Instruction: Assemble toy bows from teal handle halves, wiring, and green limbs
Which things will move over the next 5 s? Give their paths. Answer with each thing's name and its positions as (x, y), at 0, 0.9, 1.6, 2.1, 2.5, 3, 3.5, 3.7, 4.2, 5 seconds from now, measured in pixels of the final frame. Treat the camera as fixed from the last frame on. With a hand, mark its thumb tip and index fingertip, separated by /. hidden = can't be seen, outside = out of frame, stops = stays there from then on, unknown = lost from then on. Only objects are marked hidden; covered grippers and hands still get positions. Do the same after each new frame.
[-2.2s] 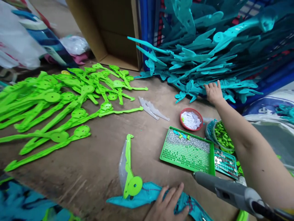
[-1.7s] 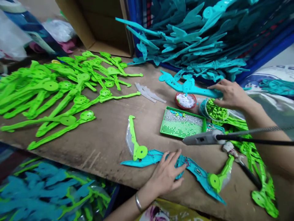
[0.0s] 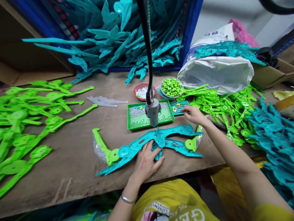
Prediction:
right hand: (184, 113)/(178, 113) (186, 114)/(185, 113) (189, 127)/(193, 128) (191, 128)/(192, 129) (191, 128)/(191, 128) (188, 127)/(190, 128) (204, 114)/(203, 114) (205, 114)/(203, 114) (158, 142)/(156, 141) (120, 153)/(115, 159)

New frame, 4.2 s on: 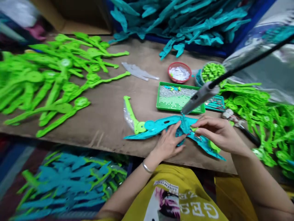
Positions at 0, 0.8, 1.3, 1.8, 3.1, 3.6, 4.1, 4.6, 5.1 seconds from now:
small green peg: (195, 130) hidden hidden hidden (150, 126) stops
right hand: (196, 131)/(192, 129) (150, 127)/(145, 131) (151, 130)/(143, 132) (152, 132)/(145, 134) (223, 127)/(221, 124) (221, 128)/(218, 127) (224, 127)/(220, 126) (222, 129)/(218, 130) (220, 130)/(217, 131)

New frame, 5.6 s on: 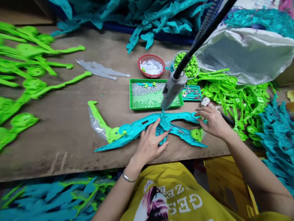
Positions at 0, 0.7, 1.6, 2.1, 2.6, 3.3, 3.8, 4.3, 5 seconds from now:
teal bow handle cover half: (164, 121) (168, 116) (167, 119) (167, 122) (123, 140) (128, 147) (170, 139) (187, 124) (180, 116)
small green peg: (124, 133) (123, 125) hidden hidden hidden (9, 174) (87, 113) (103, 106) (120, 99)
small green peg: (202, 118) hidden hidden hidden hidden hidden (238, 218) (239, 164) (213, 138)
left hand: (165, 141)/(168, 132) (166, 143)/(169, 133) (166, 144)/(168, 133) (168, 147)/(167, 137) (146, 139)/(149, 116) (90, 180)/(102, 159) (157, 138)/(163, 142) (161, 141)/(163, 140) (166, 126)/(169, 122)
right hand: (197, 120)/(193, 119) (181, 117)/(175, 113) (180, 120)/(174, 114) (180, 121)/(174, 115) (158, 142)/(143, 131) (226, 124)/(213, 115) (190, 156)/(175, 144) (198, 138)/(184, 126) (188, 126)/(178, 118)

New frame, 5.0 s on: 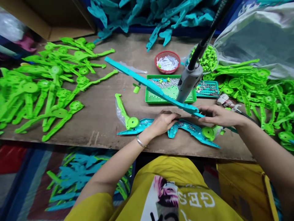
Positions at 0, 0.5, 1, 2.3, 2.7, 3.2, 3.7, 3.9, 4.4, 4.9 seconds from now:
teal bow handle cover half: (191, 110) (189, 110) (185, 109) (179, 110) (177, 113) stops
small green peg: (136, 89) (139, 99) (139, 102) (136, 102) (140, 105) stops
small green peg: (222, 132) hidden hidden hidden (211, 104) stops
left hand: (177, 120)/(180, 117) (176, 120)/(178, 121) (177, 123)/(179, 121) (176, 132)/(182, 126) (176, 129)/(181, 125) (177, 129)/(181, 124) (178, 129)/(181, 125) (176, 129)/(181, 125) (174, 133)/(182, 129) (175, 136)/(182, 131)
right hand: (199, 121)/(189, 112) (197, 118)/(189, 109) (196, 117)/(188, 107) (192, 112)/(184, 112) (190, 128)/(187, 128) (184, 130)/(183, 131) (186, 134)/(180, 130) (186, 135)/(178, 130) (184, 135)/(178, 130) (193, 132)/(184, 128)

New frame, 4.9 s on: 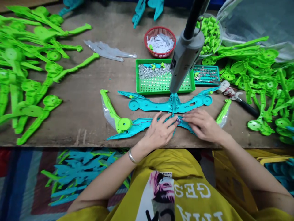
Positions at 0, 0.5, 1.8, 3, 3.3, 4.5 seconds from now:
teal bow handle cover half: (174, 105) (175, 105) (175, 105) (181, 124) (185, 119) hidden
green bow limb with clear blade: (222, 116) (222, 116) (217, 121) (213, 128) stops
left hand: (173, 130)/(180, 124) (177, 133)/(178, 123) (176, 136)/(179, 126) (176, 135)/(176, 130) (177, 135)/(178, 128) (175, 134)/(178, 125)
right hand: (192, 124)/(182, 121) (196, 103)/(189, 98) (221, 115)/(222, 116) (193, 130)/(185, 108) (192, 130)/(185, 116) unknown

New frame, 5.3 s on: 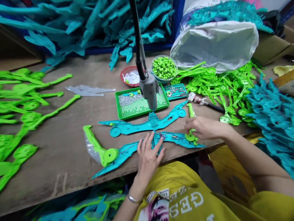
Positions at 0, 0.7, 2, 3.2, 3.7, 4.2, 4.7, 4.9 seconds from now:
teal bow handle cover half: (153, 123) (153, 123) (153, 123) (153, 123) (154, 122) (162, 132) stops
small green peg: (195, 143) hidden hidden hidden (181, 107) hidden hidden hidden
right hand: (192, 131)/(187, 135) (195, 140)/(192, 144) (185, 104)/(180, 106) (182, 107)/(177, 108) (168, 121)/(161, 118) (174, 134)/(167, 120) (171, 142)/(158, 128) (171, 139)/(160, 124)

